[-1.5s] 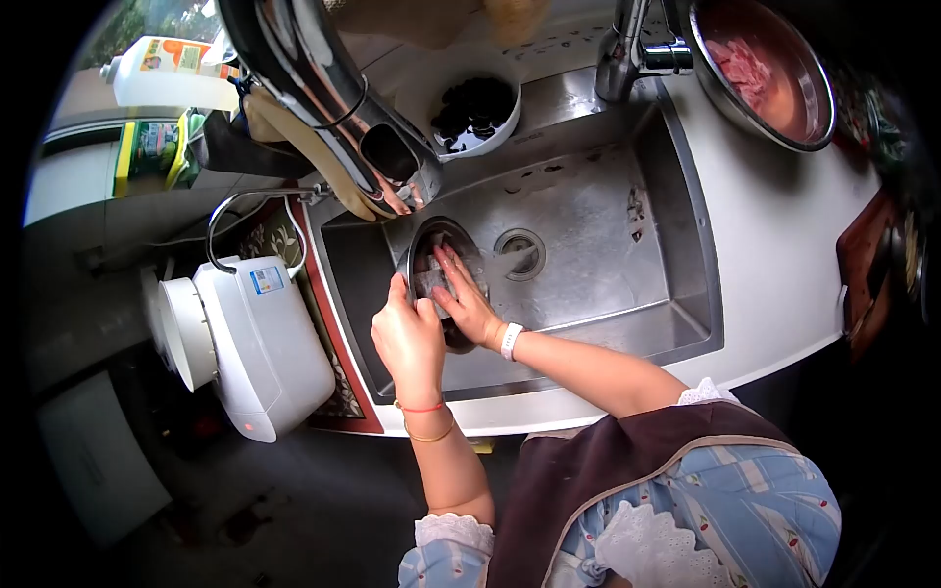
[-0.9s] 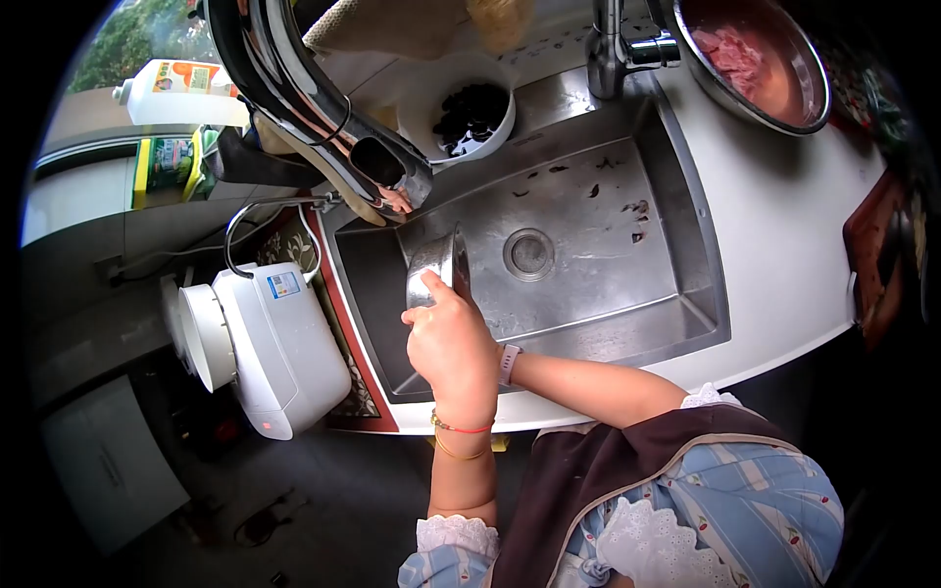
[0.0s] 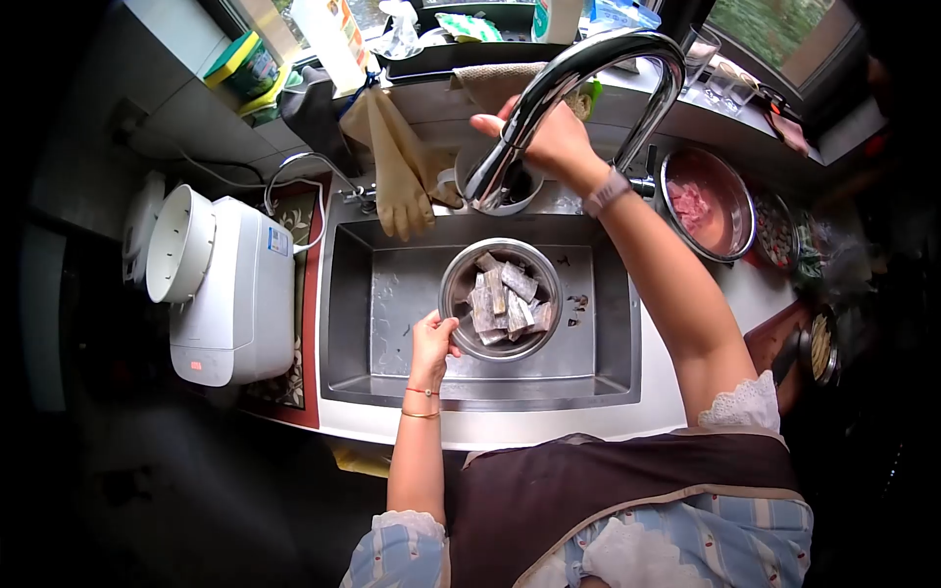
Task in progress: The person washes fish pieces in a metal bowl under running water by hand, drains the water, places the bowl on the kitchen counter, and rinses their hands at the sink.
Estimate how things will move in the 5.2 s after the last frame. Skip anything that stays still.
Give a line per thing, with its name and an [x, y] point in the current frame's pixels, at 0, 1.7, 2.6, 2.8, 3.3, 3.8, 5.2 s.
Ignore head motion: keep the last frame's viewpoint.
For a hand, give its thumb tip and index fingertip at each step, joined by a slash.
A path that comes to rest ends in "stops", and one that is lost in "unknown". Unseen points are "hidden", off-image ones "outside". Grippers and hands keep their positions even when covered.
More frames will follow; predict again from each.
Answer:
curved chrome faucet spout: [595, 53] [625, 139] stops
left hand: [457, 318]/[459, 319] [444, 320]/[451, 319] [464, 312]/[471, 311] [471, 313]/[478, 313] [469, 314]/[475, 314] [474, 322]/[481, 320] [480, 316]/[485, 318]
right hand: [480, 127]/[509, 131] [499, 266]/[496, 272] [529, 291]/[534, 261] [512, 325]/[506, 269] [521, 323]/[494, 299] [520, 276]/[512, 266] [511, 311]/[503, 297]

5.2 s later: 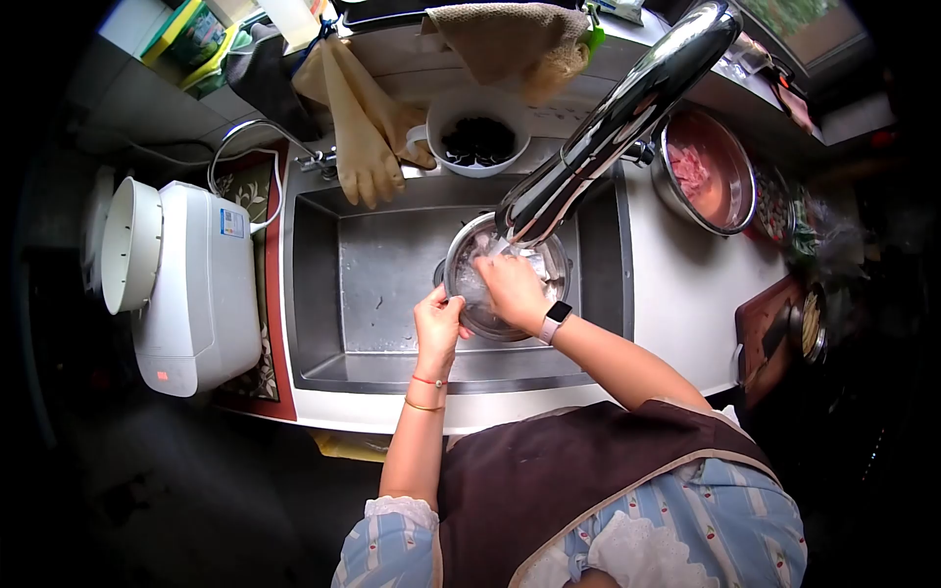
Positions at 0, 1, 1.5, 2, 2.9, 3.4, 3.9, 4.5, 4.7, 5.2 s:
metal bowl of fish pieces: [506, 276] [478, 286] [474, 278] [488, 279] [545, 282] stops
chrome faucet lever: [648, 151] [648, 151] [648, 151] [653, 133] [649, 122] stops
silvery fish piece: hidden hidden hidden hidden hidden hidden hidden [564, 279] [575, 285] [581, 297]
left hand: [461, 295]/[467, 297] [429, 317]/[439, 310] [428, 313]/[435, 306] [442, 307]/[447, 303] [513, 298]/[503, 281] [543, 280]/[534, 264] [549, 293]/[553, 285] [565, 269]/[562, 267] [574, 271]/[575, 278] [571, 279]/[583, 289]
right hand: [495, 287]/[485, 271] [480, 304]/[473, 261] [611, 260]/[606, 259] [654, 140]/[648, 120] [548, 292]/[564, 262] [557, 290]/[564, 276] [553, 271]/[551, 277] [576, 283]/[570, 268] [592, 282]/[588, 265] [608, 274]/[599, 278]

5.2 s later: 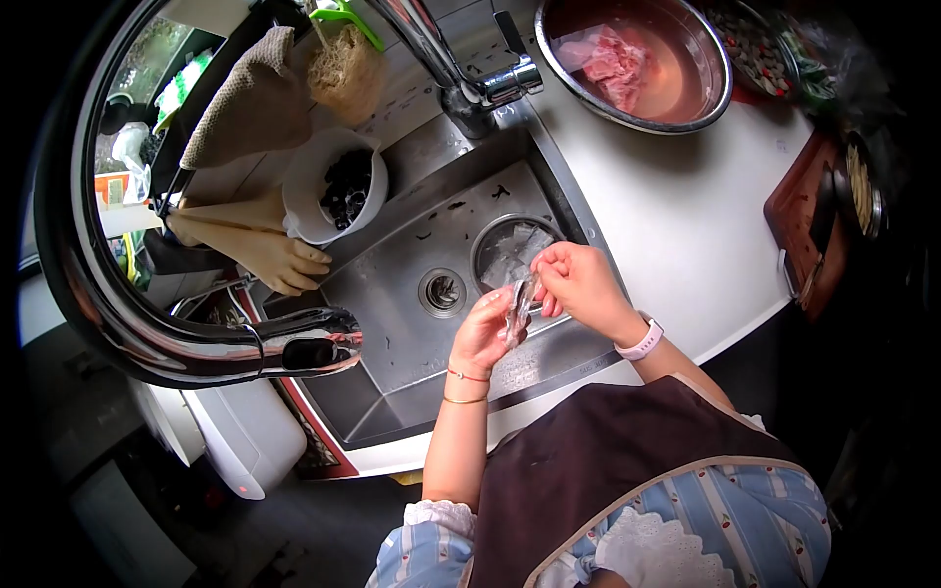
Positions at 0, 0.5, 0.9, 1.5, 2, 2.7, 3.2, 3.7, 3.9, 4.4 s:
left hand: [502, 290]/[527, 291] [499, 280]/[500, 272] [469, 278]/[466, 276] [487, 284]/[477, 271] [504, 272]/[503, 264] [502, 261]/[501, 254] [502, 240]/[503, 237] [507, 276]/[505, 267] [505, 294]/[503, 288] [504, 309]/[494, 298]
right hand: [539, 271]/[534, 276] [530, 245]/[526, 255] [509, 259]/[496, 267] [518, 263]/[545, 237] [525, 268]/[538, 257] [530, 260]/[528, 247] [519, 236]/[522, 233] [539, 268]/[533, 255] [542, 277]/[539, 274] [534, 267]/[535, 266]

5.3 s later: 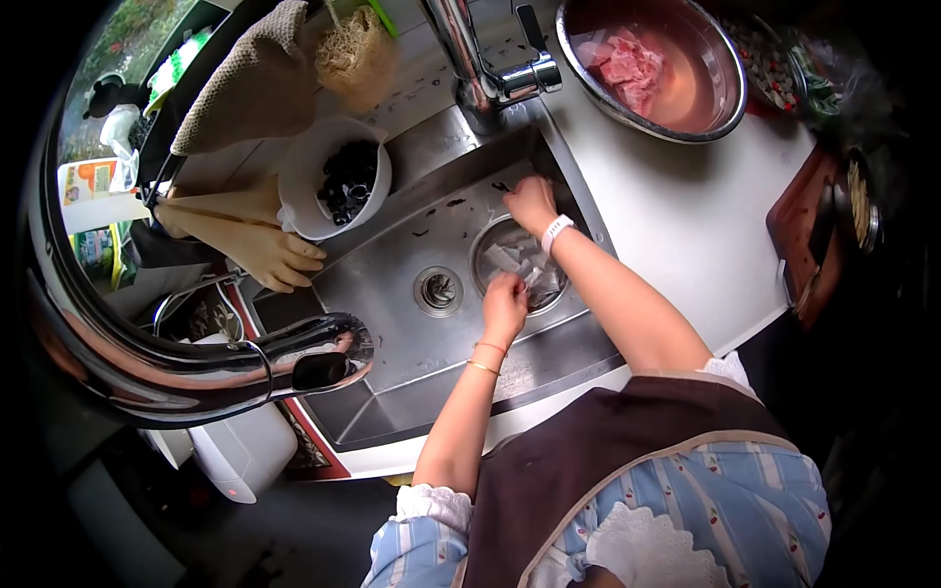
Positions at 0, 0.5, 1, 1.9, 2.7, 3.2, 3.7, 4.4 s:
silvery fish piece: hidden [505, 285] [516, 271] [480, 296] [473, 296] [469, 293] [473, 291] [474, 301]
left hand: [523, 293]/[520, 289] [509, 291]/[494, 284] [517, 288]/[508, 279] [469, 279]/[460, 276] [461, 293]/[453, 283] stops
right hand: [499, 200]/[510, 196] [511, 263]/[507, 255] [528, 262]/[523, 263] [517, 270]/[513, 281] [505, 289]/[506, 276] [521, 274]/[520, 273] [522, 280]/[512, 256] [539, 278]/[537, 270]

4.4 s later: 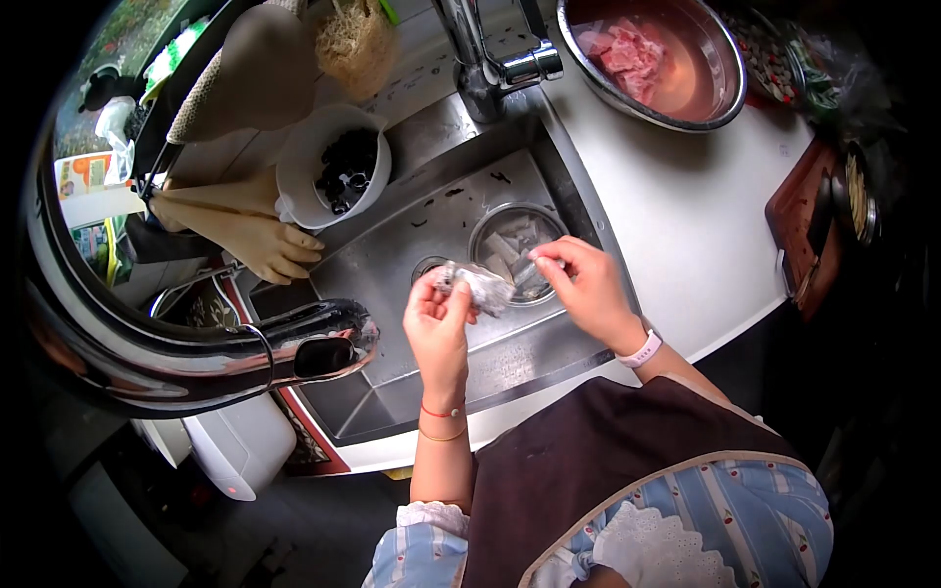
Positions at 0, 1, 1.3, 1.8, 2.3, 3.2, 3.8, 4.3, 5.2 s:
silvery fish piece: [476, 288] [508, 317] [472, 288] [426, 306] [462, 290] [453, 299] [452, 322] [452, 300] hidden
left hand: [459, 284]/[453, 272] [501, 314]/[507, 297] [463, 293]/[454, 270] [425, 306]/[453, 277] [453, 277]/[480, 258] [434, 294]/[441, 270] [446, 328]/[450, 310] [424, 294]/[440, 282] [494, 238]/[501, 246]
right hand: [542, 265]/[539, 257] [543, 269]/[546, 262] [536, 289]/[530, 288] [482, 340]/[489, 335] [527, 264]/[520, 265] [520, 295]/[524, 301] [476, 338]/[482, 326] [488, 323]/[499, 318] [529, 256]/[540, 242]

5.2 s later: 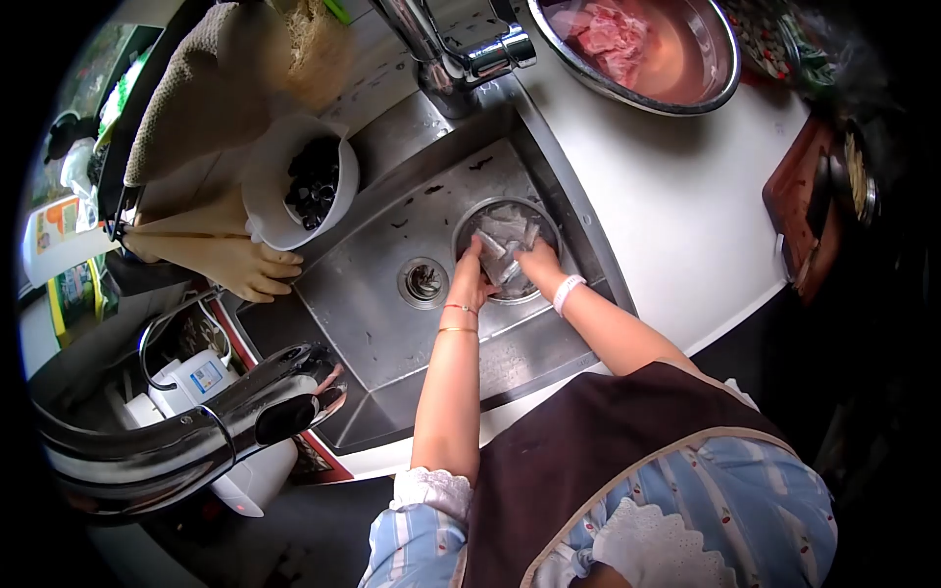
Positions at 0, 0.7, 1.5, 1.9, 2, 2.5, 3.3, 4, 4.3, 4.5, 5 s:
tapered silvery fish piece: hidden hidden hidden hidden hidden hidden hidden [506, 266] [511, 272] [505, 269] [525, 277]
left hand: [477, 236]/[486, 242] [474, 270]/[469, 246] [497, 266]/[489, 257] [480, 249]/[483, 247] [478, 250]/[484, 250] [488, 254]/[489, 260] [492, 252]/[477, 249] [497, 279]/[497, 283] [506, 287]/[499, 287] [494, 280]/[490, 281] [415, 325]/[410, 325]
right hand: [515, 252]/[527, 235] [530, 250]/[528, 227] [516, 268]/[521, 262] [539, 255]/[537, 249] [535, 249]/[532, 237] [513, 253]/[504, 245] [519, 255]/[524, 247] [516, 282]/[514, 268] [519, 286]/[524, 271] [518, 279]/[525, 264] [548, 276]/[536, 282]

